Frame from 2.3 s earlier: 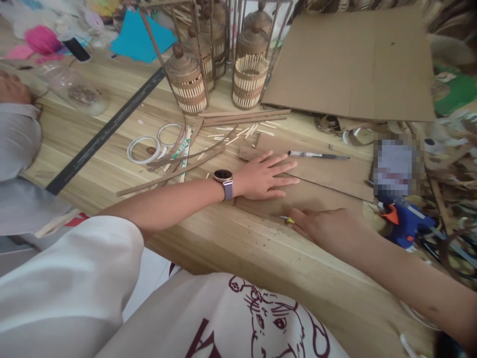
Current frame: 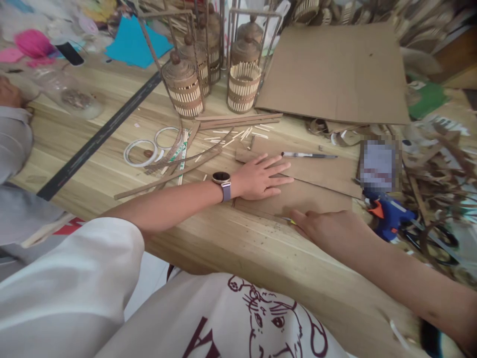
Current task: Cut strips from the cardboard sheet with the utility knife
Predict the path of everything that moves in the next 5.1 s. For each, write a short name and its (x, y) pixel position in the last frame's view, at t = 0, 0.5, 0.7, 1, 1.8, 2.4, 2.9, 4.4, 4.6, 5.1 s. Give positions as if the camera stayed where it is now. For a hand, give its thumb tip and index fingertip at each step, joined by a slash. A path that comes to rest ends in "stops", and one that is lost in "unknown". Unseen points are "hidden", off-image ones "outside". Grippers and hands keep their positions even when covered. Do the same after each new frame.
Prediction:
yellow and black utility knife: hidden (291, 225) (258, 213) (245, 208) (247, 204) (269, 210) (246, 204) (326, 170) (346, 175) (365, 185)

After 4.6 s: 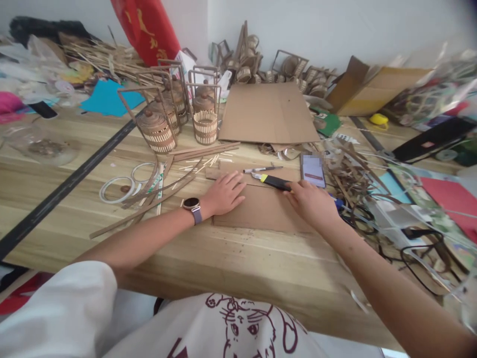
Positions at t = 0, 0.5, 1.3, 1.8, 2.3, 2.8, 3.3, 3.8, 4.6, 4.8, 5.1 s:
yellow and black utility knife: (273, 181) (283, 185) (283, 185) (283, 185) (283, 185) (278, 197) (310, 213) (364, 285) (387, 312) (393, 314) (396, 312)
small creased cardboard sheet: (259, 199) (259, 200) (259, 195) (259, 197) (255, 201) (251, 210) (248, 206) stops
left hand: (242, 197)/(244, 184) (225, 212)/(227, 203) (212, 211)/(228, 200) (228, 225)/(232, 205) (211, 225)/(227, 216) (212, 240)/(223, 233) (208, 238)/(223, 232) (213, 242)/(221, 233) (216, 244)/(221, 232) stops
right hand: (288, 193)/(288, 188) (305, 224)/(303, 218) (307, 226)/(298, 211) (295, 229)/(298, 209) (302, 238)/(288, 222) (279, 218)/(282, 200) (302, 219)/(291, 220) (328, 285)/(313, 288) (348, 314)/(324, 314) (346, 314)/(325, 315) (351, 310)/(329, 320)

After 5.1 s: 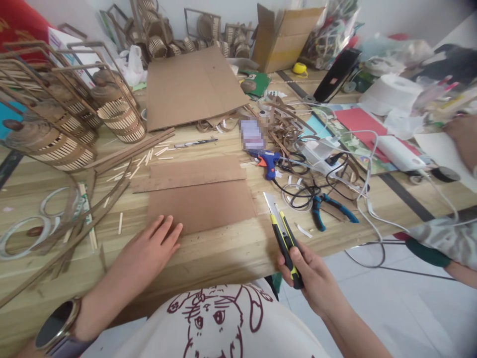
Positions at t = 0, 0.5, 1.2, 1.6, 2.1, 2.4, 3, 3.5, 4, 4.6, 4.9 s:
yellow and black utility knife: (284, 241) (311, 244) (286, 216) (285, 219) (287, 224) (288, 224) (281, 212) (276, 208) (272, 210) (259, 216) (239, 225)
left hand: (173, 243)/(180, 227) (183, 239)/(185, 217) (185, 244)/(192, 209) (183, 237)/(190, 209) (190, 229)/(196, 206) (195, 227)/(200, 206) (213, 211)/(225, 195) (214, 211)/(225, 195) (216, 209)/(226, 193) (215, 205)/(224, 190) (212, 198)/(221, 184)
right hand: (289, 244)/(281, 259) (305, 240)/(301, 243) (295, 223)/(288, 209) (298, 224)/(287, 213) (298, 232)/(288, 218) (294, 231)/(284, 215) (282, 221)/(278, 206) (281, 222)/(276, 208) (279, 219)/(275, 206) (271, 226)/(268, 211) (255, 231)/(252, 215)

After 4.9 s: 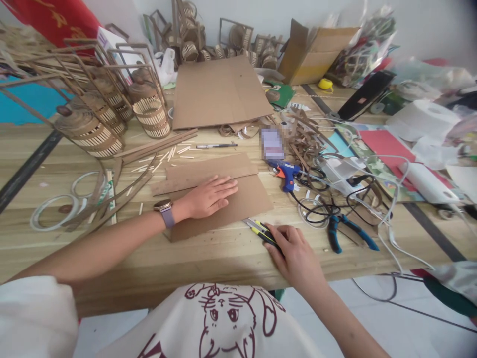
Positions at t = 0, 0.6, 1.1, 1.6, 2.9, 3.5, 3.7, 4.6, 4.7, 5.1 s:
yellow and black utility knife: (263, 234) (245, 242) (226, 248) (216, 249) (221, 246) (212, 249) (210, 253) (207, 245) (206, 245) (243, 207)
left hand: (229, 202)/(238, 189) (227, 194)/(234, 192) (228, 194)/(235, 191) (229, 196)/(236, 191) (209, 200)/(219, 187) (212, 197)/(221, 182) unknown
right hand: (267, 241)/(264, 224) (252, 249)/(251, 230) (237, 254)/(234, 234) (229, 256)/(226, 236) (234, 249)/(230, 230) (224, 256)/(223, 236) (223, 258)/(221, 239) (225, 244)/(215, 233) (225, 245)/(216, 233) (255, 214)/(247, 197)

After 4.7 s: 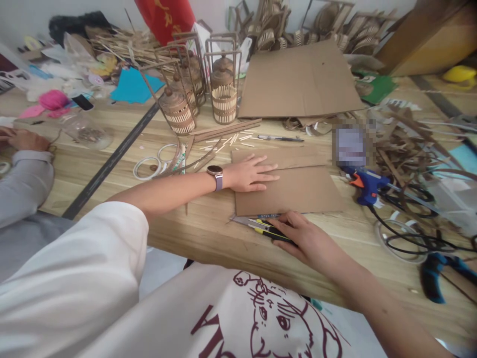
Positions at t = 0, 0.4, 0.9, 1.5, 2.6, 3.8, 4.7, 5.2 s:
yellow and black utility knife: (264, 229) (314, 203) (320, 175) stops
thin cardboard strip with blue print: (273, 216) (273, 216) (280, 210) (271, 207) (275, 217) (249, 157) (255, 169) (258, 168)
left hand: (264, 188)/(277, 178) (265, 189)/(275, 179) (260, 208)/(266, 194) (233, 208)/(231, 208) (251, 224)/(248, 228) (288, 199)/(286, 202) (283, 181)/(273, 195) (287, 185)/(274, 199)
right hand: (275, 237)/(265, 223) (320, 216)/(312, 196) (304, 198)/(296, 189) (291, 204)/(285, 196) (290, 215)/(286, 209) (278, 216)/(270, 214) (293, 217)/(285, 218) (295, 220)/(286, 224)

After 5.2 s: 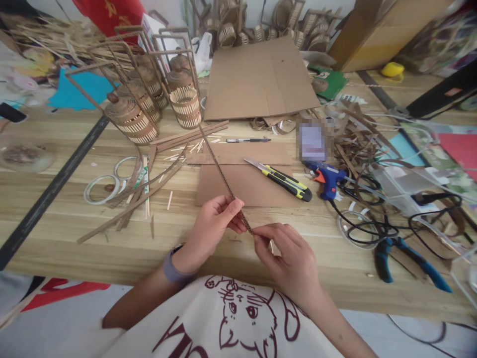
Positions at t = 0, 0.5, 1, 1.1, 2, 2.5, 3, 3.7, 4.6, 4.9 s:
thin cardboard strip with blue print: (224, 178) (234, 183) (242, 186) (254, 188) (255, 185) (258, 190) (256, 191) (249, 191) (255, 195) (249, 193)
left hand: (248, 198)/(241, 210) (256, 202)/(248, 215) (262, 206)/(258, 210) (263, 212)/(257, 205) (238, 236)/(245, 243) (240, 238)/(237, 247) (241, 240)/(237, 248) (242, 241)/(240, 247) (238, 246)/(235, 253) (238, 242)/(236, 249)
right hand: (261, 233)/(252, 239) (266, 239)/(259, 247) (271, 241)/(265, 252) (272, 239)/(266, 249) (254, 229)/(252, 240) (248, 234)/(250, 245) (255, 234)/(253, 245) (250, 235)/(248, 243) (262, 234)/(259, 242) (254, 240)/(249, 238)

